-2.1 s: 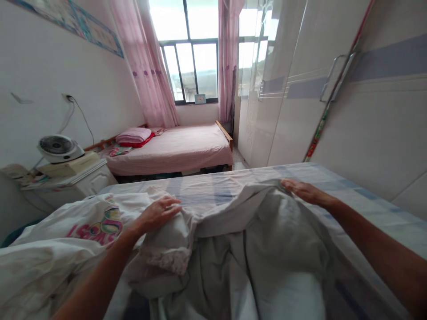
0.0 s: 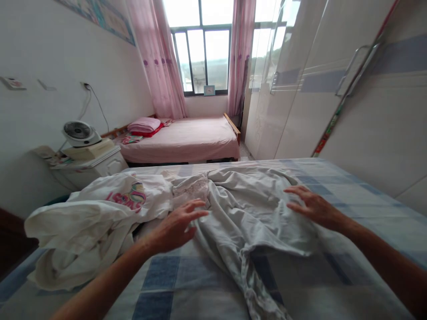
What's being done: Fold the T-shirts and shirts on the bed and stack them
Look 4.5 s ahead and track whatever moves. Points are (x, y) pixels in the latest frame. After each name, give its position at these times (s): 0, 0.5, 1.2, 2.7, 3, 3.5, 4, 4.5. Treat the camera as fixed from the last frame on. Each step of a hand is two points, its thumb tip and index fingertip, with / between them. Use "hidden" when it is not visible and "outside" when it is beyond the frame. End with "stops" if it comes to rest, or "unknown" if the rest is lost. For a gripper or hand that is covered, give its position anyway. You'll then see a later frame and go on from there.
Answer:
pale gray-green shirt with lace sleeves: (247, 213) (249, 214) (242, 196) (253, 228) (250, 220) (246, 226) (243, 235) (242, 237)
left hand: (192, 224)/(209, 213) (239, 268)/(250, 271) (203, 211)/(206, 205) (181, 183)/(181, 186) (178, 147)/(179, 148) (189, 189)/(194, 182) (193, 211)/(187, 195) (162, 239)/(167, 227)
right hand: (289, 203)/(282, 191) (296, 234)/(282, 218) (294, 204)/(283, 200) (285, 170)/(283, 172) (289, 159)/(289, 159) (290, 179)/(290, 177) (291, 208)/(289, 199) (291, 211)/(288, 202)

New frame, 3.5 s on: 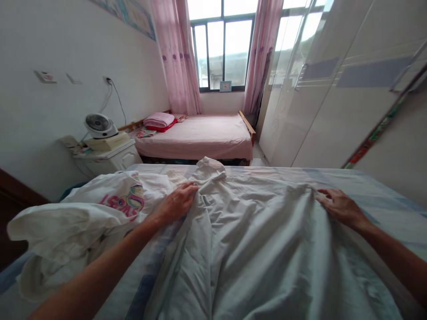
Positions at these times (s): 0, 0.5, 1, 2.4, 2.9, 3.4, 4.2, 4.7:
pale gray-green shirt with lace sleeves: (257, 249) (253, 264) (251, 268) (244, 242) (243, 234) (251, 235) (254, 258) (255, 263)
left hand: (193, 197)/(199, 187) (195, 224)/(190, 203) (155, 257)/(164, 240) (191, 176)/(189, 176) (195, 170)/(194, 169) (203, 167)/(203, 167) (178, 194)/(180, 196) (187, 194)/(194, 187)
right hand: (317, 195)/(316, 192) (318, 236)/(315, 222) (318, 240)/(313, 226) (306, 187)/(305, 182) (301, 182)/(297, 179) (302, 186)/(297, 184) (339, 221)/(334, 218) (316, 209)/(317, 204)

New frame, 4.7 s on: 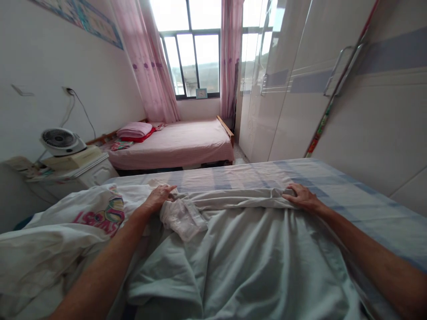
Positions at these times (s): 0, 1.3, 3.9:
pale gray-green shirt with lace sleeves: (240, 249) (249, 233) (253, 234)
left hand: (171, 199)/(177, 191) (187, 274)/(198, 235) (185, 187)/(183, 187)
right hand: (284, 192)/(285, 189) (321, 213)/(323, 209) (291, 178)/(294, 179)

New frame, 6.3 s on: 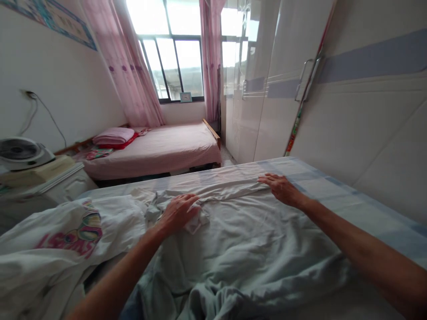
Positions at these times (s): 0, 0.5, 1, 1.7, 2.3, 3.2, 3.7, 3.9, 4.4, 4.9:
pale gray-green shirt with lace sleeves: (244, 236) (240, 239) (241, 242) (236, 237) (234, 233) (241, 237) (239, 239) (242, 242) (239, 241) (235, 238)
left hand: (200, 207)/(201, 199) (179, 215)/(181, 214) (171, 217)/(178, 214) (161, 195)/(159, 201) (160, 195)/(162, 186) (192, 209)/(195, 203) (202, 215)/(205, 203) (180, 239)/(187, 213) (168, 207)/(169, 215) (169, 201)/(168, 194)
right hand: (274, 186)/(258, 182) (273, 187)/(270, 189) (279, 192)/(274, 191) (234, 198)/(230, 194) (236, 196)/(234, 199) (233, 199)/(232, 196) (224, 199)/(222, 189) (222, 207)/(218, 197) (199, 216)/(199, 216) (196, 196)/(199, 191)

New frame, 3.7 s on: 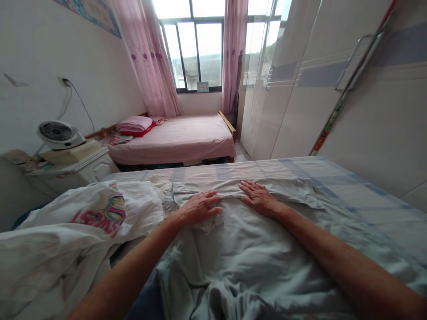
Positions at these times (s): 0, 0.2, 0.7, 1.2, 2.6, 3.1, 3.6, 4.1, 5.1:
pale gray-green shirt with lace sleeves: (257, 240) (261, 244) (259, 243) (254, 239) (261, 243) (258, 240) (268, 248) (263, 245) (271, 248)
left hand: (220, 210)/(223, 197) (197, 232)/(204, 206) (187, 198)/(187, 206) (187, 192)/(186, 184) (168, 213)/(168, 212) (164, 199)/(164, 198) (189, 230)/(192, 213) (229, 242)/(233, 227) outside/(209, 296)
right hand: (243, 196)/(240, 185) (241, 204)/(236, 193) (217, 210)/(216, 211) (214, 189)/(217, 184) (214, 211)/(210, 200) (215, 211)/(210, 201) (220, 214)/(214, 198) (279, 219)/(272, 203) outside/(379, 285)

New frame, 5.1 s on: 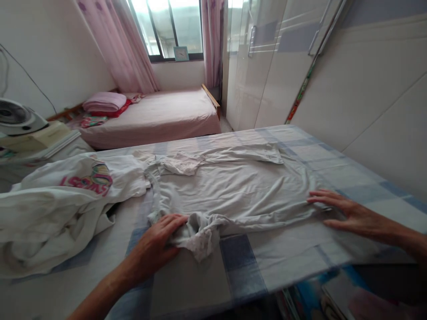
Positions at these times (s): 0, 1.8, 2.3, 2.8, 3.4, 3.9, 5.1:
pale gray-green shirt with lace sleeves: (234, 187) (227, 163) (227, 169) (225, 172) (222, 170) (224, 174) (224, 173)
left hand: (179, 243)/(190, 225) (153, 167)/(155, 171) (157, 176)/(158, 181) (163, 186)/(165, 189) (171, 167)/(171, 170) unknown
right hand: (321, 221)/(307, 204) (298, 153)/(297, 148) (301, 163)/(298, 157) (305, 165)/(299, 161) (279, 150)/(277, 152) (280, 161)/(278, 155) (263, 147)/(267, 153)

